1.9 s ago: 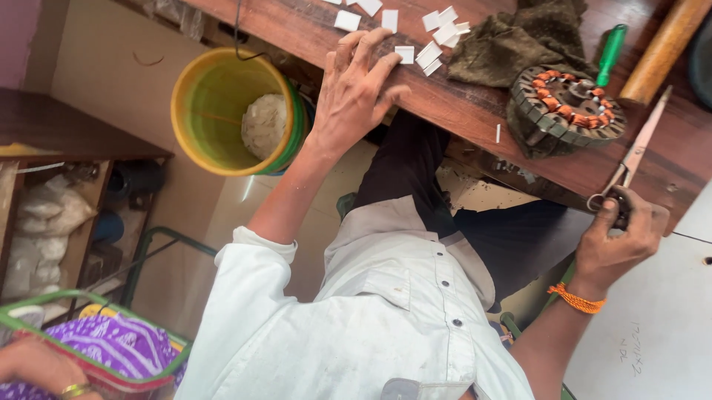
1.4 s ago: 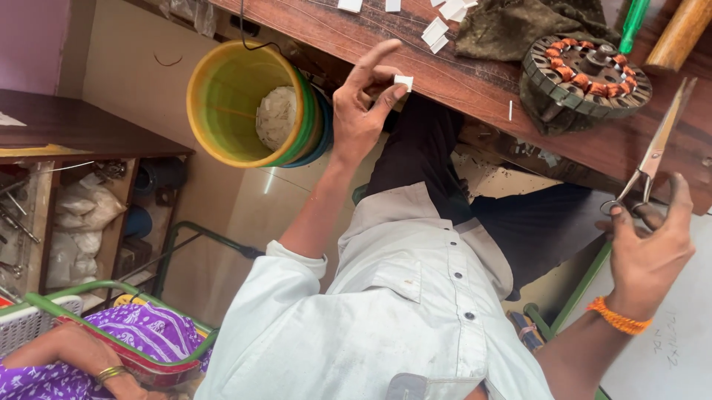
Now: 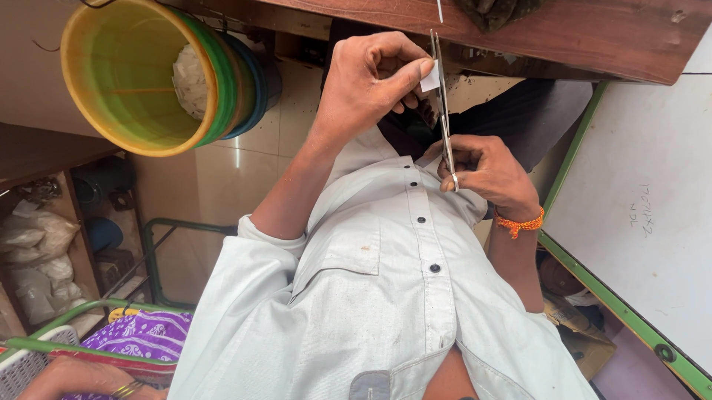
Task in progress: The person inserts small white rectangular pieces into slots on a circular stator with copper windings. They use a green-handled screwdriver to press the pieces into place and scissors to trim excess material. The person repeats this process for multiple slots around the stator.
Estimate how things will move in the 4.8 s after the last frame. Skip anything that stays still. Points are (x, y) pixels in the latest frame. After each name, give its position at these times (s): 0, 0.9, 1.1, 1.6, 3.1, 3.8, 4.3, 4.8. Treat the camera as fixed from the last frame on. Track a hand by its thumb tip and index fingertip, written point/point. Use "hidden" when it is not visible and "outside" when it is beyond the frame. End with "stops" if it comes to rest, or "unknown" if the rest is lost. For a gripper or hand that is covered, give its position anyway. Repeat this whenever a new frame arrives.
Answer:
steel scissors: (445, 120) (553, 69) (552, 82) (629, 77) (518, 95) (452, 113) (643, 61) outside
small white rectangular piece: (429, 76) (443, 117) (442, 112) (464, 99) (432, 39) (450, 68) (434, 61) (430, 105)
left hand: (427, 63)/(430, 65) (444, 120)/(449, 102) (449, 118)/(445, 102) (460, 96)/(471, 78) (424, 47)/(417, 39) (447, 59)/(449, 53) (426, 53)/(426, 53) (423, 101)/(420, 93)
right hand: (438, 190)/(433, 160) (451, 123)/(464, 100) (444, 119)/(467, 100) (473, 104)/(497, 83) (448, 179)/(446, 126) (422, 195)/(422, 155) (574, 129)/(582, 100) (548, 71)/(552, 40)

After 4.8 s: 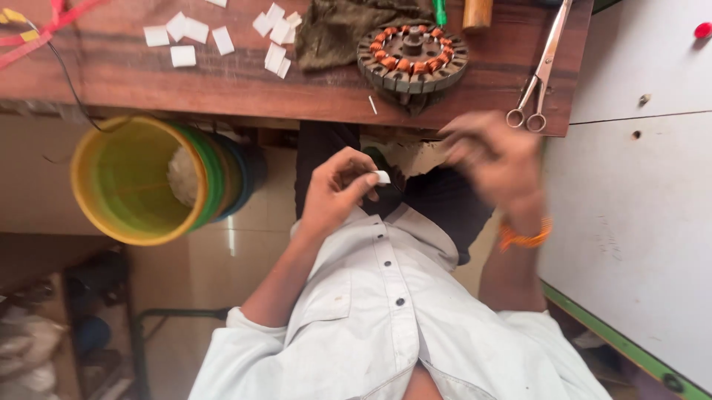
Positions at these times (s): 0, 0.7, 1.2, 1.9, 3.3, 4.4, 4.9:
small white rectangular piece: (382, 178) (374, 189) (369, 182) (387, 170) (383, 160) (413, 178) (477, 183)
left hand: (375, 175)/(372, 170) (365, 185)/(368, 180) (363, 182)/(360, 178) (380, 172)/(382, 166) (378, 166)/(375, 160) (391, 176)/(396, 141) (398, 66)/(424, 39)
right hand: (463, 144)/(459, 123) (384, 194)/(388, 188) (374, 181)/(379, 173) (389, 172)/(395, 159) (384, 157)/(386, 151) (421, 180)/(416, 177) (480, 185)/(482, 182)

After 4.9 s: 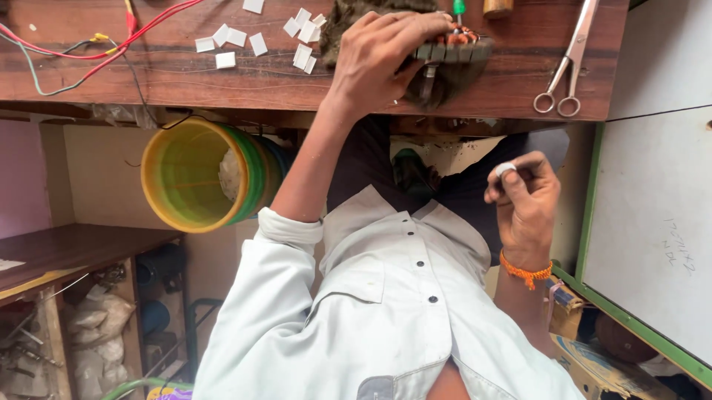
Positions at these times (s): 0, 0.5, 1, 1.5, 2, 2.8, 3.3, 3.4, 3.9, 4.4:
small white rectangular piece: (505, 169) (457, 75) (446, 70) (440, 85) (436, 87) (487, 56) (484, 53) (486, 52) (493, 49) (503, 42)
circular stator with copper windings: (442, 47) (435, 45) (433, 42) (432, 38) (427, 47) (450, 22) (463, 30) (464, 32) (471, 38) (476, 39)
left hand: (422, 53)/(444, 21) (428, 69)/(421, 30) (432, 64)/(442, 15) (436, 55)/(444, 18) (423, 62)/(430, 29) (448, 44)/(428, 13) (464, 51)/outside (461, 52)/outside (461, 52)/(466, 17) (471, 53)/(478, 7)
right hand: (508, 170)/(511, 168) (462, 70)/(468, 73) (450, 66)/(458, 67) (442, 76)/(455, 76) (437, 80)/(450, 80) (487, 51)/(500, 47) (484, 44)/(495, 44) (489, 43)/(501, 42) (498, 44)/(506, 44) (493, 48)/(503, 48)

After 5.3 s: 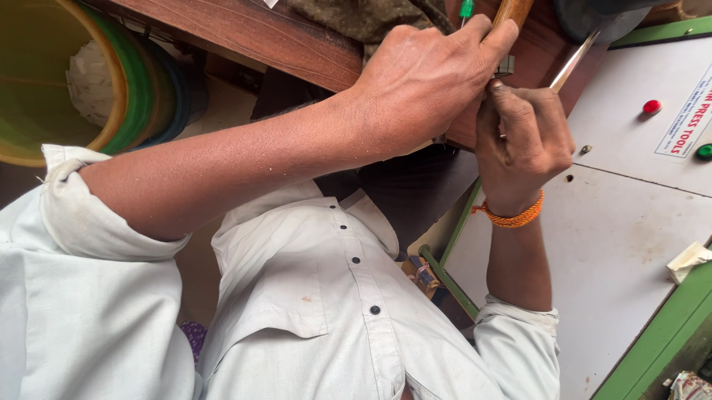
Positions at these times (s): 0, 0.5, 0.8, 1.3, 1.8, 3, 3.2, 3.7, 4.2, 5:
circular stator with copper windings: (481, 69) (484, 63) (484, 76) (484, 72) (493, 71) (414, 134) (417, 133) (419, 139) (420, 137) (425, 139)
left hand: (463, 82)/(494, 18) (471, 84)/(493, 28) (467, 74)/(501, 31) (474, 82)/(498, 37) (476, 85)/(497, 37) (403, 150)/(407, 116) (410, 150)/(412, 117) (418, 153)/(417, 120) (411, 154)/(415, 122) (404, 164)/(414, 127)
right hand: (492, 84)/(496, 86) (489, 80)/(491, 80) (502, 92)/(503, 89) (500, 89)/(504, 85) (501, 84)/(499, 85) (403, 152)/(424, 106) (408, 145)/(426, 110) (413, 150)/(433, 117) (415, 156)/(434, 125) (416, 149)/(438, 129)

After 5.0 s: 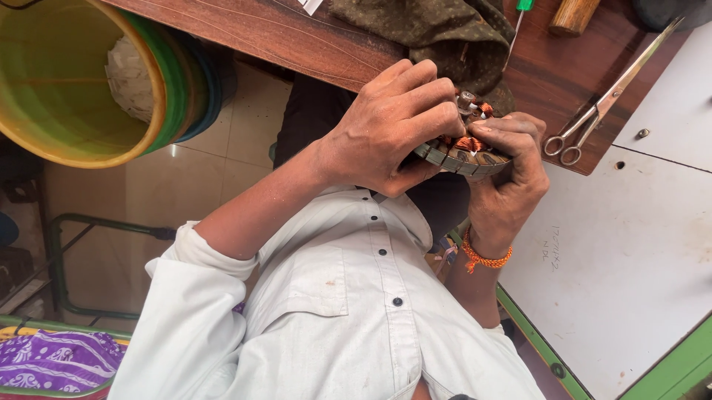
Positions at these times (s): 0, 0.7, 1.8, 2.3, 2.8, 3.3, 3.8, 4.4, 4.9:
circular stator with copper windings: (462, 142) (493, 68) (501, 61) (504, 59) (476, 129) (466, 139) (471, 138) (476, 112) (463, 91)
green-handled screwdriver: (523, 7) (523, 7) (523, 7) (523, 7) (523, 7) (523, 7) (523, 7) (523, 7) (548, 1)
left hand: (438, 166)/(450, 131) (486, 96)/(488, 46) (493, 89)/(489, 48) (493, 90)/(495, 50) (451, 144)/(468, 109) (460, 159)/(460, 115) (454, 162)/(453, 129) (452, 127)/(461, 89) (440, 108)/(455, 81)
right hand: (451, 153)/(476, 130) (514, 106)/(530, 90) (508, 91)/(529, 62) (509, 78)/(533, 56) (477, 153)/(530, 121) (462, 158)/(499, 131) (466, 158)/(494, 144) (591, 81)/(588, 66) (575, 8)/(568, 2)

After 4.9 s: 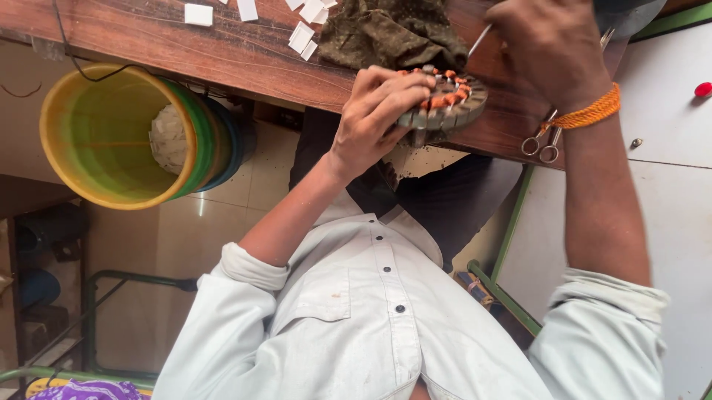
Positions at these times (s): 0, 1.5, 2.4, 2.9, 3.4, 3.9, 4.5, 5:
circular stator with copper windings: (436, 100) (459, 13) outside (426, 75) (443, 87) (450, 99) (444, 92) (449, 99)
green-handled screwdriver: (493, 24) (477, 114) (565, 181) (581, 229) (579, 183) (592, 147) (550, 115) (534, 132)
left hand: (421, 118)/(426, 90) (429, 73)/(419, 28) outside (388, 87)/(404, 49) (438, 108)/(431, 57) (453, 117)/(455, 74) (444, 115)/(442, 65) (448, 120)/(451, 74)
right hand: (521, 29)/(513, 25) (456, 107)/(482, 59) (535, 207)/(594, 147) (561, 220)/(568, 195) (554, 191)/(580, 159) (568, 157)/(614, 126) (529, 123)/(580, 96) (511, 135)/(550, 116)

